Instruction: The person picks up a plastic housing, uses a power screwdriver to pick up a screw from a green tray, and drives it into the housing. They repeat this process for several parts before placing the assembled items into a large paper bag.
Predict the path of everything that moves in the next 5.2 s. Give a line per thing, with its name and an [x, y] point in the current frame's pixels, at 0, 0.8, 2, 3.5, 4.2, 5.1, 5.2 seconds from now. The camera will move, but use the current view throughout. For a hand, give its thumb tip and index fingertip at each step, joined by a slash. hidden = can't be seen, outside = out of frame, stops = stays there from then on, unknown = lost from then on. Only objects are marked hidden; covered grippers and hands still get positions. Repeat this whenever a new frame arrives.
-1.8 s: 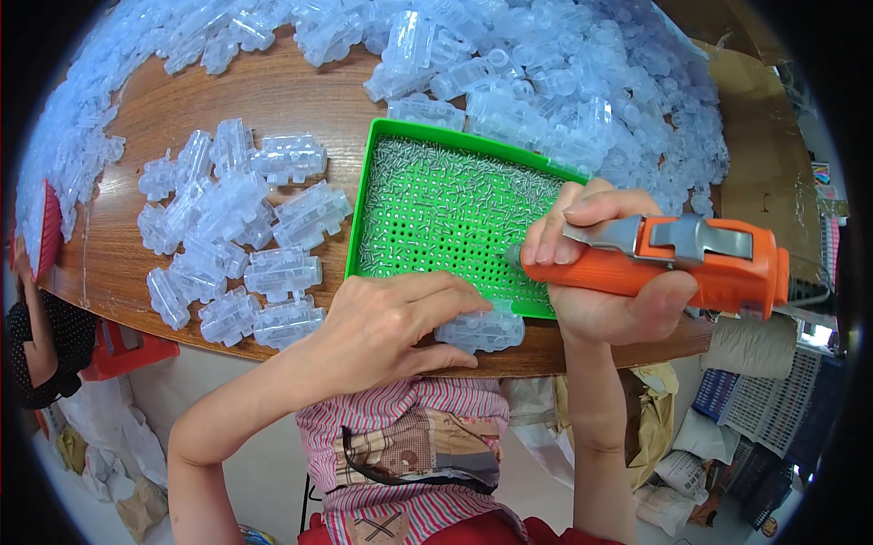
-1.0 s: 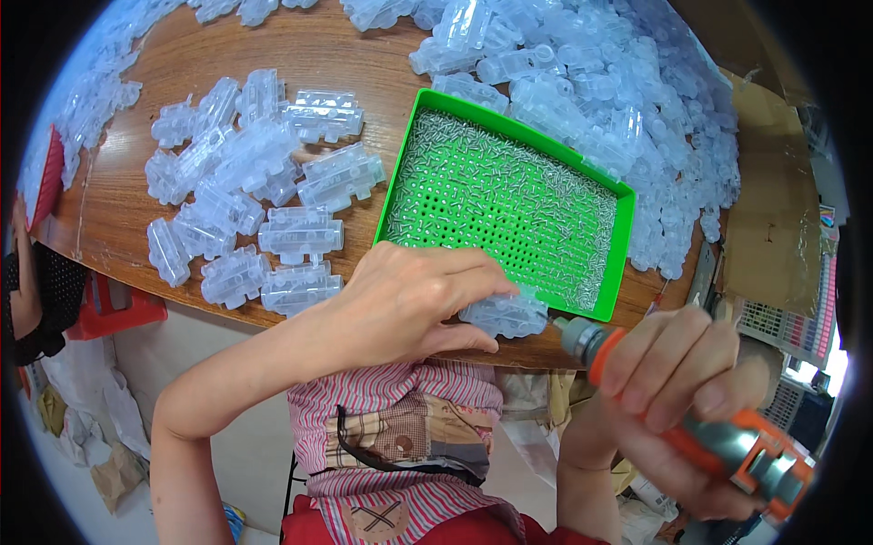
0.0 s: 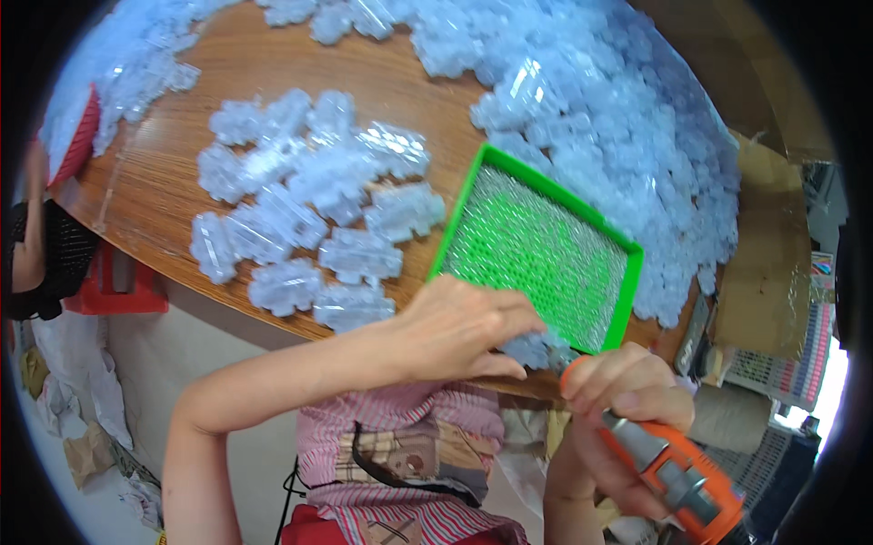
orange power screwdriver: [652, 452] [731, 355] [723, 364] [689, 337] [686, 445] [661, 472] [693, 426]
clear plastic housing: [535, 349] [317, 116] [315, 105] stops
clear plastic housing: [522, 90] [522, 90] [558, 285] [513, 346] [517, 345] [524, 343] [525, 343]
left hand: [516, 369]/[534, 328] [316, 139]/[314, 75] [548, 280]/[570, 248] [497, 366]/[530, 327] [504, 373]/[536, 328] stops
right hand: [628, 538]/[623, 407] [751, 365]/[714, 306] [737, 370]/[694, 308] [706, 368]/[648, 280] [691, 544]/[682, 422] outside/[614, 405] [722, 486]/[683, 376]

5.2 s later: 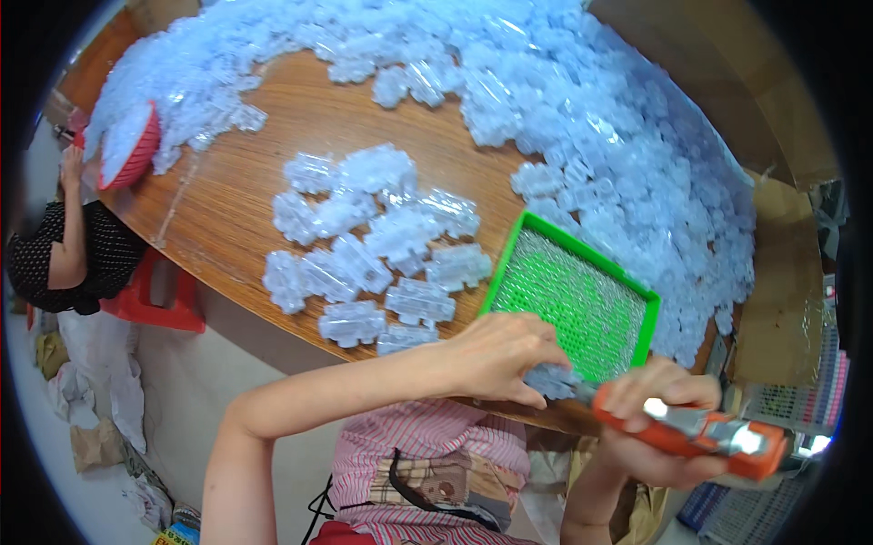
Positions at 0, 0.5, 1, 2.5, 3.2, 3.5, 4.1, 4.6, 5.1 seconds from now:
orange power screwdriver: [685, 428] [723, 389] [725, 400] [694, 367] [689, 354] [701, 429] [666, 445] [712, 420] [725, 408]
clear plastic housing: [550, 379] [371, 175] [379, 168] stops
clear plastic housing: [536, 180] [536, 180] [534, 178] [551, 382] [554, 380] [558, 381] [558, 379] [562, 376] [314, 178]
left hand: [536, 399]/[563, 364] [351, 225]/[352, 170] [527, 189]/[528, 146] [547, 398]/[558, 366] [554, 395]/[556, 364] [556, 397]/[557, 365] [551, 395]/[560, 368] [558, 393]/[561, 358] [307, 183]/[290, 160]
right hand: [716, 478]/[673, 388] [755, 402]/[713, 347] [744, 431]/[705, 361] [702, 389]/[657, 320] [710, 375]/[659, 313] [724, 499]/[704, 398] [629, 478]/[641, 420] [747, 463]/[718, 384] [750, 425]/[721, 368]

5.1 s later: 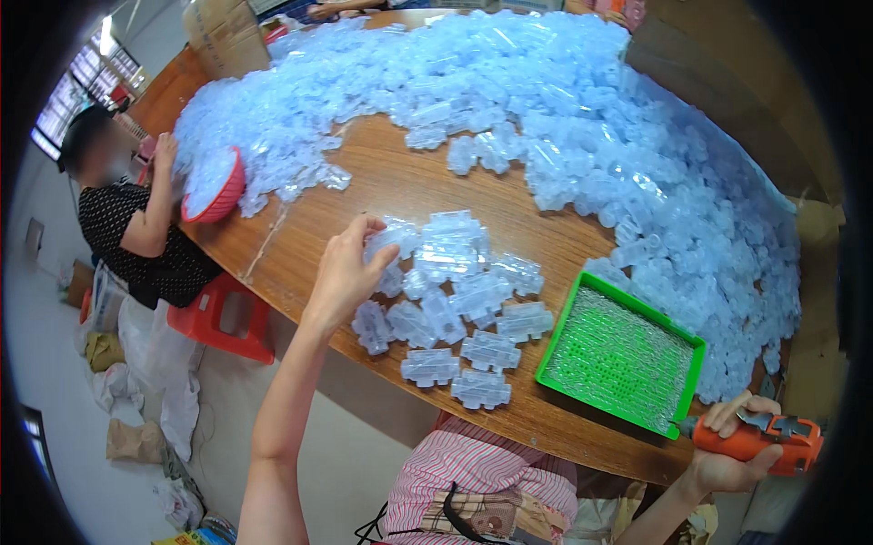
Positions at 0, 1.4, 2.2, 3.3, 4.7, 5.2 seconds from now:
orange power screwdriver: [753, 439] [742, 435] [731, 412] [725, 420] [752, 431] [753, 429]
clear plastic housing: [607, 271] [604, 345] [568, 410] [595, 417] [560, 386] [386, 291]
left hand: [384, 244]/[368, 223] [603, 361]/[603, 321] [572, 441]/[580, 380] [581, 441]/[603, 343] [552, 405]/[562, 332] [397, 318]/[392, 256]
right hand: [776, 453]/[751, 400] [753, 463]/[725, 398] [744, 434]/[707, 374] [748, 454]/[713, 384] [790, 456]/[757, 390] [776, 440]/[749, 384]

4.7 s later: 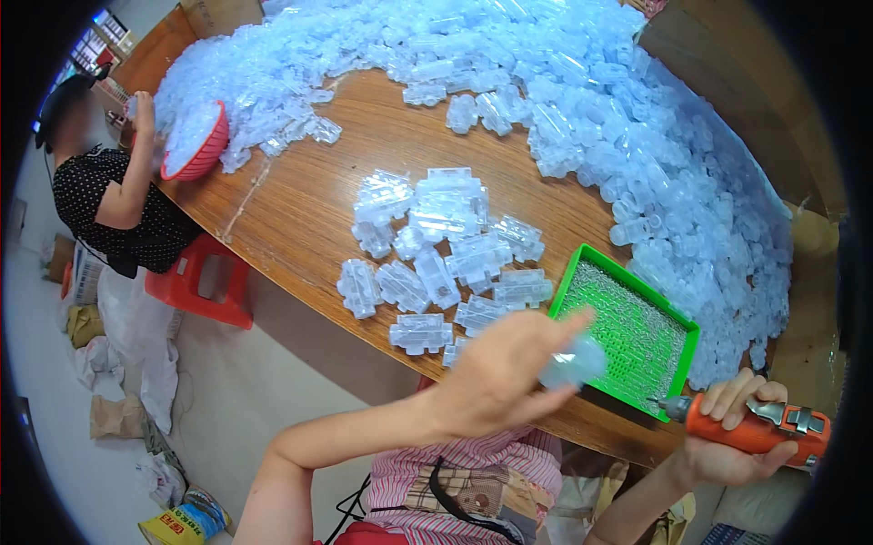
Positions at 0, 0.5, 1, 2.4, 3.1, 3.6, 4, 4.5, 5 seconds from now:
orange power screwdriver: [753, 425] [753, 422] hidden [759, 412] [732, 385] [724, 383] [721, 432] [690, 438] [682, 461]
clear plastic housing: [570, 361] [387, 248] hidden hidden hidden hidden hidden hidden hidden
clear plastic housing: hidden hidden hidden [588, 352] [587, 401] [590, 400] stops
left hand: [558, 381]/[579, 304] [396, 278]/[396, 211] [611, 277]/[627, 253] [578, 368]/[590, 329] [575, 420]/[596, 388] [582, 415]/[595, 383] [583, 413]/[590, 382] [589, 413]/[595, 383] [595, 410]/[593, 381]
right hand: [787, 455]/[761, 385] [773, 437]/[749, 379] unknown

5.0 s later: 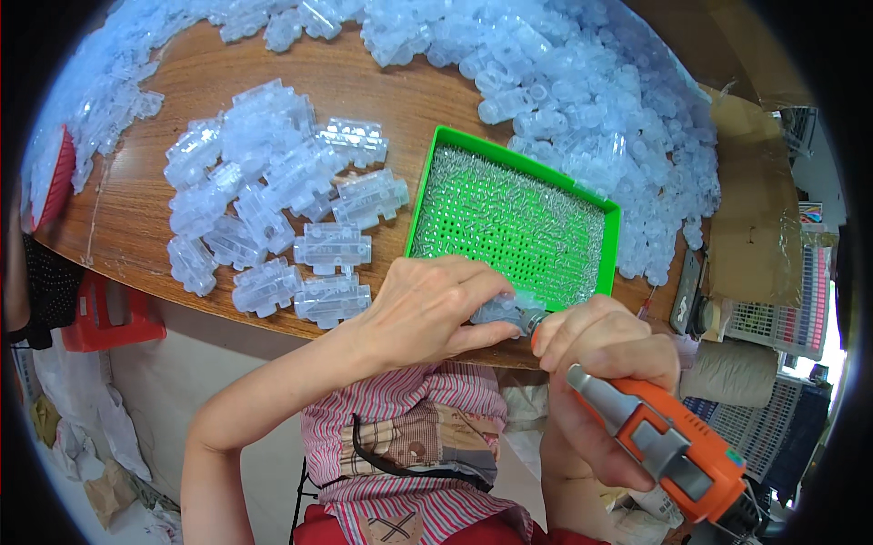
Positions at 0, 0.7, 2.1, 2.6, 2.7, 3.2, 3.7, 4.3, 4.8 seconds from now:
orange power screwdriver: [647, 429] [751, 250] [715, 166] stops
clear plastic housing: [506, 312] [509, 308] [475, 337] [446, 355] [438, 344] [379, 343] [404, 266] [377, 203] [377, 203]
left hand: [508, 329]/[496, 292] [509, 339]/[518, 293] [466, 375]/[462, 308] [423, 381]/[420, 335] [419, 381]/[412, 333] [360, 373]/[341, 342] [344, 342]/[294, 262] [93, 402]/[81, 332] unknown
right hand: [612, 520]/[598, 367] [716, 236]/[674, 189] [516, 377]/[502, 300] [431, 395]/[437, 323] [422, 382]/[426, 316] [344, 377]/[349, 324] [375, 275]/[396, 204] [301, 235]/[309, 199] [281, 236]/[309, 217]

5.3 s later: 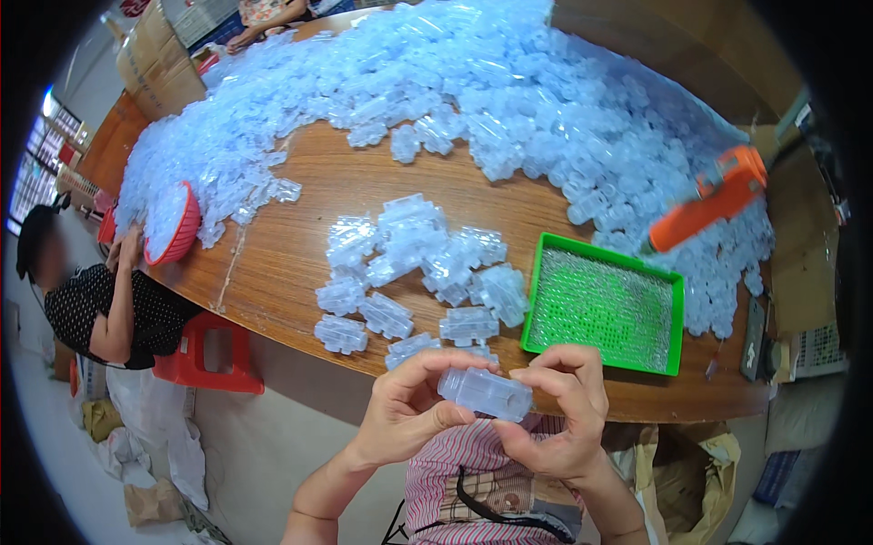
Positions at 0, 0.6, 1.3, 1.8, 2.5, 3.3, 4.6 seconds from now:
orange power screwdriver: [707, 202] [707, 202] [707, 202] [707, 202] [707, 202] [710, 196] [628, 296]
clear plastic housing: [486, 394] [584, 409] [574, 412] [562, 400] [541, 407] [525, 431] [529, 428]
left hand: [472, 418]/[476, 347] [561, 419]/[564, 352] [559, 420]/[569, 374] [561, 422]/[562, 373] [543, 416]/[539, 400] [529, 425]/[537, 424] [538, 427]/[536, 432]
right hand: [495, 418]/[519, 376] [555, 447]/[602, 409] [582, 426]/[594, 391] [553, 437]/[582, 380] [586, 413]/[595, 377] [713, 209]/[716, 171] [666, 297]/[611, 252]

